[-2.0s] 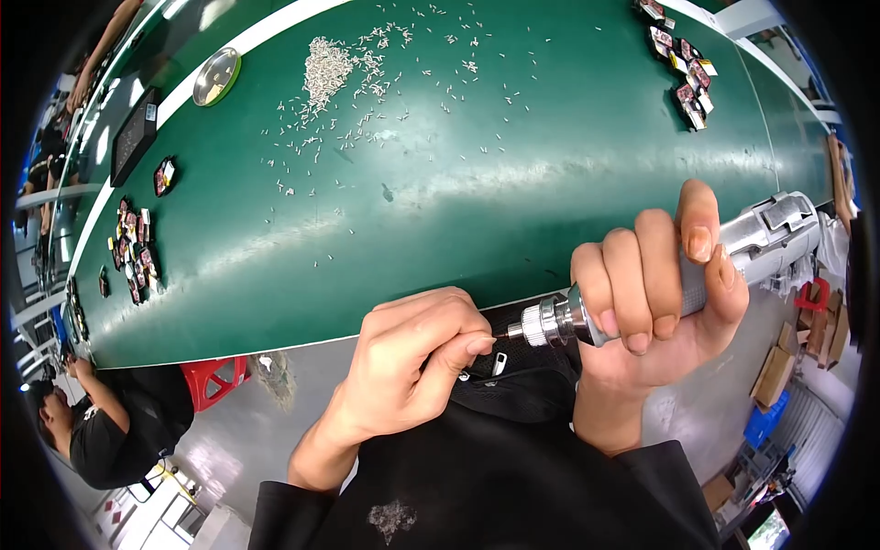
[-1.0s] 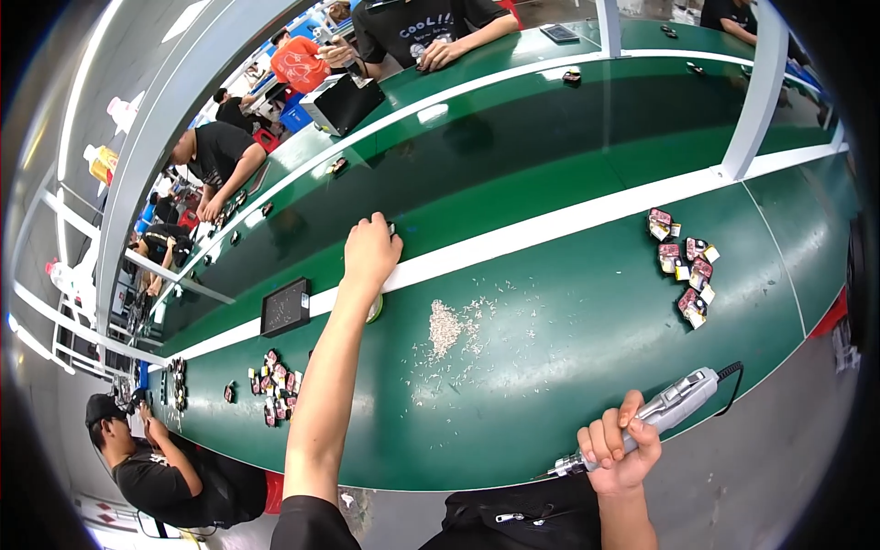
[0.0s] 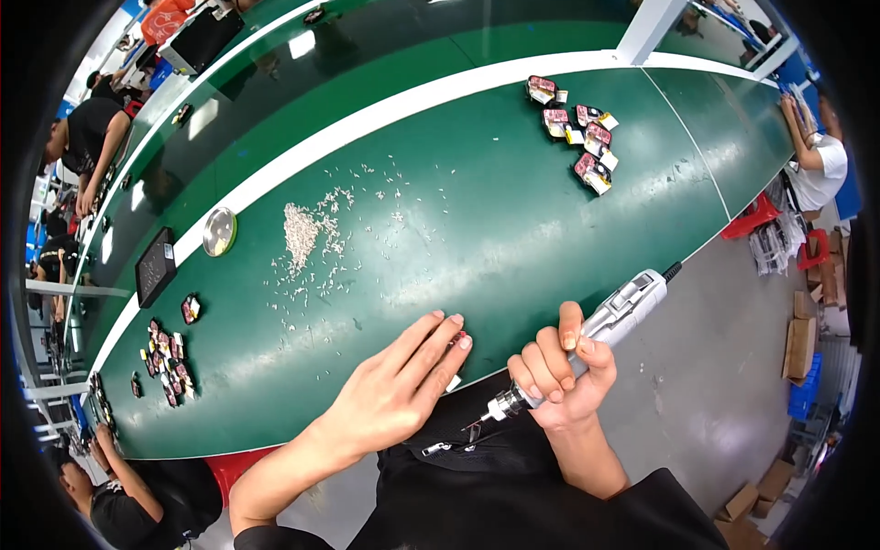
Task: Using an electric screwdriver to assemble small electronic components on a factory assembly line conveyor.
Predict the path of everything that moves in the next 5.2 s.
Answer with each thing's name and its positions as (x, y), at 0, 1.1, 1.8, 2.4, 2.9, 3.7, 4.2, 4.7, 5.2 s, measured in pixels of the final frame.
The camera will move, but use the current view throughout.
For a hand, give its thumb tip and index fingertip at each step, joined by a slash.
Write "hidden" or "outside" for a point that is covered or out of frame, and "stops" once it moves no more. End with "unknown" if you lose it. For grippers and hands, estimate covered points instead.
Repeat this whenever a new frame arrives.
silver electric screwdriver: (584, 344) (536, 370) (543, 362) (574, 312) (562, 314) (611, 309) (557, 303) (562, 312) (559, 319)
small black and pink electronic component: (452, 371) (469, 353) (475, 347) (469, 352) (471, 352) (321, 370) hidden hidden hidden
left hand: (419, 371)/(459, 334) (449, 364)/(463, 334) (456, 374)/(466, 346) (443, 391)/(464, 354) (449, 393)/(468, 357) (337, 384)/(329, 343) (250, 349)/(240, 330) (283, 356)/(280, 346) (300, 362)/(299, 358)
right hand: (584, 338)/(575, 344) (514, 384)/(508, 384) (517, 377)/(509, 377) (612, 285)/(573, 298) (578, 302)/(565, 310) (642, 324)/(638, 311) (561, 298)/(557, 306) (571, 294)/(564, 304) (569, 301)/(559, 315)

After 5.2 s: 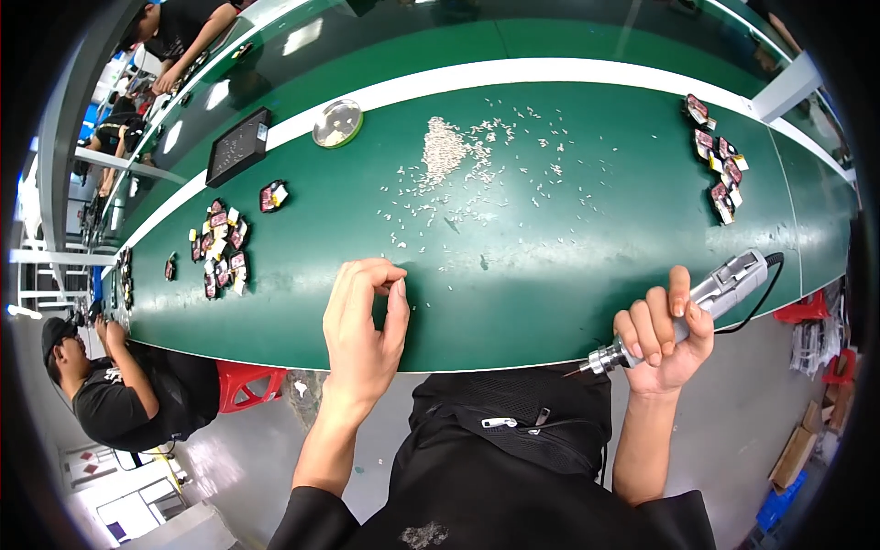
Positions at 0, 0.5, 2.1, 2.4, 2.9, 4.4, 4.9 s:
silver electric screwdriver: (681, 316) (706, 340) (698, 340) (694, 343) (686, 356) (750, 354) (743, 365)
left hand: (392, 284)/(394, 279) (427, 304)/(428, 302) (412, 326)/(418, 323) (512, 368)/(514, 379) (534, 385)/(546, 399) (706, 250)/(709, 213) (701, 223)/(712, 201)
right hand: (695, 301)/(682, 312) (747, 318)/(733, 324) (740, 312)/(728, 318) (746, 311)/(734, 320) (748, 324)/(730, 331) (758, 340)/(752, 343) (745, 351)/(739, 351)

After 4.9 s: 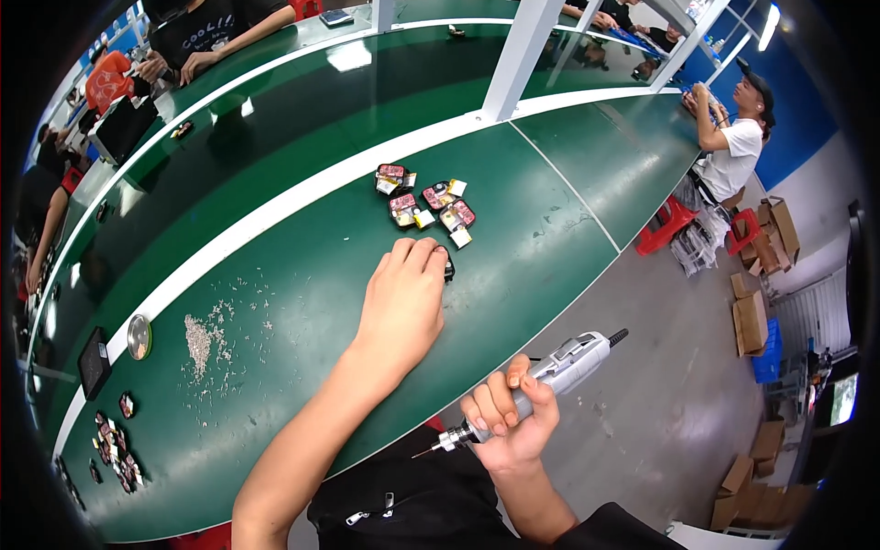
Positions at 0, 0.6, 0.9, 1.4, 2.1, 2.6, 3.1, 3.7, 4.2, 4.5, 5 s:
silver electric screwdriver: (533, 390) (440, 429) (431, 432) (435, 427) (447, 372) (423, 369) (417, 375) (440, 377) (441, 382) (448, 386) (426, 402)
small black and pink electronic component: (445, 264) (361, 409) (372, 417) (380, 415) (382, 423) (384, 422) (378, 420) (146, 444) (134, 444) stops
left hand: (435, 283)/(437, 257) (353, 420)/(350, 398) (361, 427)/(361, 407) (368, 440)/(371, 412) (362, 448)/(369, 419) (362, 452)/(371, 418) (363, 447)/(366, 421) (179, 454)/(153, 437) (203, 435)/(200, 432) (204, 438)/(198, 436) (231, 444)/(236, 439)
right hand: (530, 376)/(518, 383) (436, 420)/(428, 429) (415, 437)/(409, 441) (414, 433)/(408, 437) (471, 346)/(438, 357) (436, 352)/(419, 366) (371, 400)/(385, 389) (453, 380)/(456, 380) (450, 380)/(450, 381) (455, 383)/(454, 387) (445, 397)/(438, 401)

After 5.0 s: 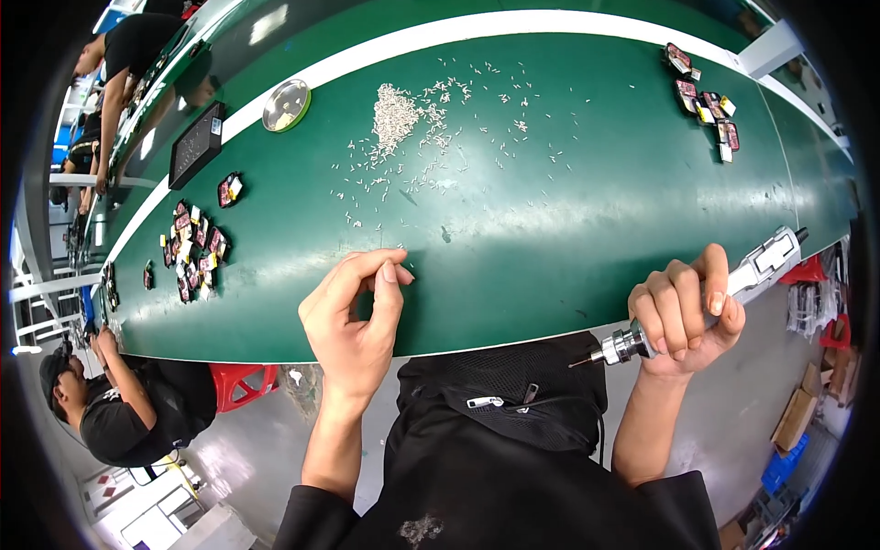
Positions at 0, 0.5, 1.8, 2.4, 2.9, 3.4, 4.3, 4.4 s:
silver electric screwdriver: (704, 300) (695, 305) (735, 321) (755, 333) (733, 332) (709, 336) (680, 335) (679, 336)
small black and pink electronic component: (678, 59) (678, 59) (678, 59) (669, 54) (647, 199) (644, 264) (635, 297) (635, 298)
left hand: (387, 265)/(396, 261) (469, 318)/(467, 315) (542, 332)/(538, 289) (660, 73)/(684, 52) (619, 210)/(659, 187) (613, 282)/(649, 249) (601, 313)/(622, 286) (601, 314)/(621, 286)
right hand: (731, 303)/(715, 304) (736, 298)/(721, 304) (778, 304)/(764, 301) (760, 324)/(752, 324) (735, 323)/(730, 323) (707, 324)/(699, 328) (655, 335)/(645, 336) (655, 334)/(643, 337)

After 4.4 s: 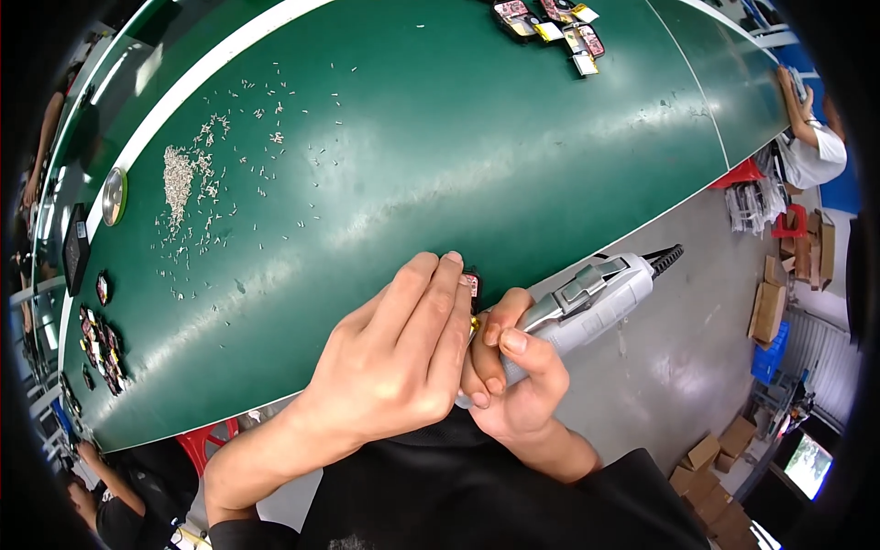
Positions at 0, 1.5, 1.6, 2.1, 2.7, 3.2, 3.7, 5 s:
silver electric screwdriver: (550, 324) (625, 308) (624, 308) (678, 312) (548, 261) (552, 257) (539, 264) (563, 358)
small black and pink electronic component: (469, 293) (475, 316) (474, 318) (405, 337) (132, 388) stops
left hand: (435, 320)/(446, 282) (425, 352)/(442, 308) (425, 350)/(442, 309) (365, 366)/(369, 323) (164, 297)/(148, 283) (164, 279)/(159, 263) (210, 339)/(200, 331) (365, 377)/(367, 380)
right hand: (512, 330)/(496, 337) (632, 315)/(613, 299) (606, 343)/(602, 312) (685, 375)/(676, 340) (554, 249)/(540, 259) (566, 240)/(553, 250) (567, 232)/(550, 249) (641, 323)/(593, 341)

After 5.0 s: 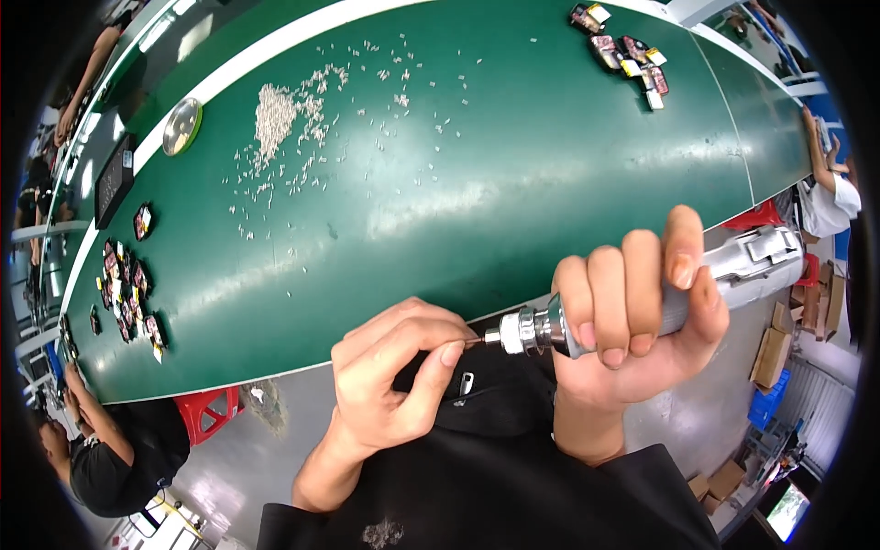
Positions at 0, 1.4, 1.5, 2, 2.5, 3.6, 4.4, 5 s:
silver electric screwdriver: (660, 296) (701, 284) (701, 287) (657, 288) (630, 295) (728, 286) (700, 221) (709, 227)
small black and pink electronic component: (588, 18) (573, 96) (574, 127) (532, 252) (556, 252) (553, 271) (550, 275) (545, 271)
left hand: (450, 342)/(454, 343) (544, 120)/(574, 112) (540, 150)/(576, 138) (491, 261)/(533, 225) (519, 274)/(539, 230) (512, 304)/(528, 262) stops
right hand: (707, 270)/(681, 281) (712, 265)/(704, 269) (711, 267)/(701, 271) (665, 272)/(658, 278) (611, 297)/(602, 299) (751, 287)/(724, 290) (714, 212)/(689, 221) (671, 280)/(666, 256)

